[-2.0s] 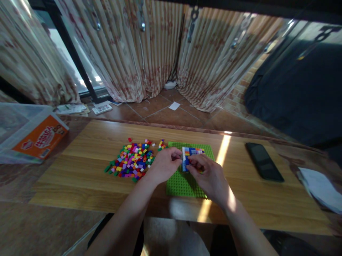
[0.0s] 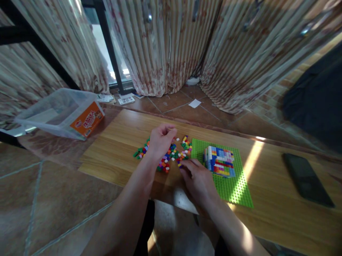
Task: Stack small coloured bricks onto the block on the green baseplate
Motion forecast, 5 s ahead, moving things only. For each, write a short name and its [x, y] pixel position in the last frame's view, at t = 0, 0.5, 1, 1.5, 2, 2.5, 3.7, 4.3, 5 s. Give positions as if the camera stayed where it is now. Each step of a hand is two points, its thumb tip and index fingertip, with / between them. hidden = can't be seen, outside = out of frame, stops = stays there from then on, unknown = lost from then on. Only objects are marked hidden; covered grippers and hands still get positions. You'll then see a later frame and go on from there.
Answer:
small pale pink brick: [180, 165] [178, 162] [185, 151] hidden hidden hidden hidden hidden hidden
left hand: [177, 130]/[176, 128] [168, 129]/[167, 126] [182, 139]/[182, 137] [200, 154]/[203, 154] [205, 159]/[209, 163] [206, 158]/[209, 162] [205, 159]/[209, 162] [166, 146]/[176, 142] [173, 146]/[176, 146]
right hand: [184, 168]/[177, 166] [183, 163]/[178, 164] [193, 156]/[187, 152] [218, 157]/[214, 155] [212, 159]/[207, 158] [215, 159]/[212, 155] stops

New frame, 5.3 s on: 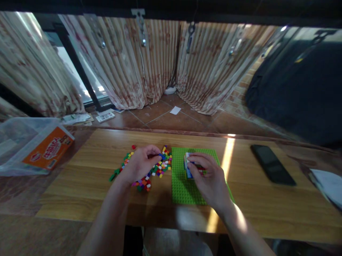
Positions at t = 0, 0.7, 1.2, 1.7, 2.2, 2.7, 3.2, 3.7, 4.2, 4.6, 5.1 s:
small blue brick: [162, 156] [188, 160] [201, 157] [196, 166] hidden hidden hidden [192, 165] stops
small yellow brick: hidden [183, 164] [177, 159] [176, 160] hidden hidden hidden hidden [187, 161] [190, 163] [181, 158]
small black brick: hidden hidden [180, 158] [179, 160] hidden hidden hidden hidden [191, 161] [193, 164] [204, 160]
left hand: [162, 158]/[162, 157] [192, 168]/[191, 167] [186, 162]/[183, 164] [183, 164]/[182, 164] [186, 174]/[187, 178] [190, 173]/[190, 177] [190, 174]/[189, 176] [180, 157]/[180, 159] [193, 166]/[194, 157] [195, 168]/[193, 162] [186, 161]/[186, 156]
right hand: [191, 164]/[187, 162] [191, 164]/[189, 156] [205, 160]/[203, 151] [195, 171]/[193, 160] [187, 177]/[186, 168] [191, 177]/[188, 168] [190, 174]/[189, 171] [210, 162]/[208, 161] [196, 164]/[193, 160] [195, 165]/[193, 163] [205, 163]/[202, 157]

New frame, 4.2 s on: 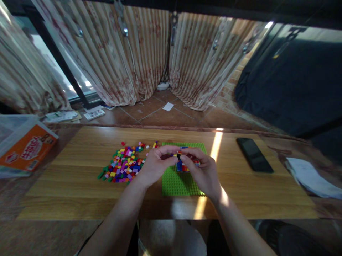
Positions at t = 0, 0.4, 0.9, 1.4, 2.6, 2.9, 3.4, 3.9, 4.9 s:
small yellow brick: [175, 155] [177, 157] [170, 153] [170, 154] [166, 154] [165, 154] [147, 150] [144, 154] hidden
small black brick: [178, 155] [180, 158] [191, 154] [184, 158] [184, 162] [185, 163] hidden hidden hidden
left hand: [181, 159]/[182, 151] [182, 161]/[180, 155] [174, 155]/[174, 150] [174, 158]/[175, 153] [169, 157]/[171, 153] [168, 157]/[170, 153] [149, 152]/[151, 148] [147, 156]/[149, 152] [146, 158]/[152, 153]
right hand: [183, 157]/[181, 154] [182, 158]/[180, 156] [192, 156]/[190, 151] [187, 161]/[186, 161] [186, 165]/[188, 169] [186, 166]/[186, 164] [184, 162]/[182, 164] [186, 160]/[185, 159] [185, 169]/[184, 162]

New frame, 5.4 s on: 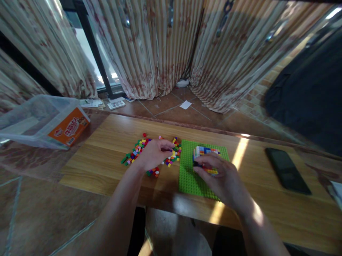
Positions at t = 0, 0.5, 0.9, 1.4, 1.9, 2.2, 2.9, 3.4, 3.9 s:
small lime green brick: hidden hidden hidden hidden hidden hidden hidden [181, 143] [196, 150]
left hand: [173, 154]/[176, 150] [173, 155]/[178, 150] [183, 158]/[185, 148] [176, 158]/[177, 151] [167, 160]/[172, 162] [169, 150]/[172, 153] [175, 149]/[177, 151] [181, 144]/[182, 143] [197, 153]/[197, 150]
right hand: [195, 167]/[194, 164] [182, 165]/[179, 161] [184, 156]/[181, 154] [182, 158]/[178, 158] [171, 167]/[165, 167] [174, 164]/[167, 164] [194, 162]/[187, 163] [182, 164]/[178, 162] [195, 156]/[193, 154]

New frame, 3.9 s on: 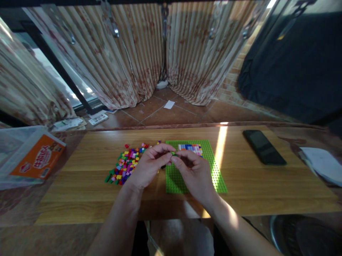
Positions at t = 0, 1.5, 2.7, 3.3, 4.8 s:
left hand: [174, 156]/[175, 152] [171, 154]/[173, 150] [185, 157]/[191, 155] [186, 155]/[187, 151] [170, 148]/[174, 148]
right hand: [173, 159]/[172, 157] [202, 153]/[199, 155] [196, 155]/[193, 156] [195, 156]/[191, 156] [191, 154]/[191, 154]

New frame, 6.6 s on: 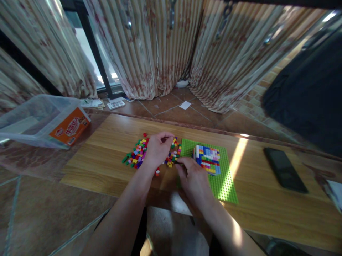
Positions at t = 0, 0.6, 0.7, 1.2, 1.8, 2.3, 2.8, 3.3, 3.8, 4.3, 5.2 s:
small lime green brick: [176, 161] [206, 159] [204, 159] [202, 159] hidden hidden hidden hidden hidden hidden hidden
left hand: [172, 138]/[175, 138] [182, 145]/[186, 146] [183, 145]/[187, 146] [182, 145]/[186, 146] [174, 142]/[178, 144] [164, 136]/[167, 137] [153, 133]/[157, 134] [150, 134]/[154, 134] [150, 135]/[155, 136] [155, 138]/[159, 141] [178, 158]/[178, 157]
right hand: [180, 164]/[174, 164] [211, 161]/[208, 159] [209, 161]/[205, 160] [205, 161]/[202, 161] [212, 157]/[212, 155] [184, 166]/[178, 167] [165, 166]/[159, 165] [160, 164]/[156, 158] [161, 164]/[157, 159] [159, 163]/[158, 159] [177, 159]/[173, 156]

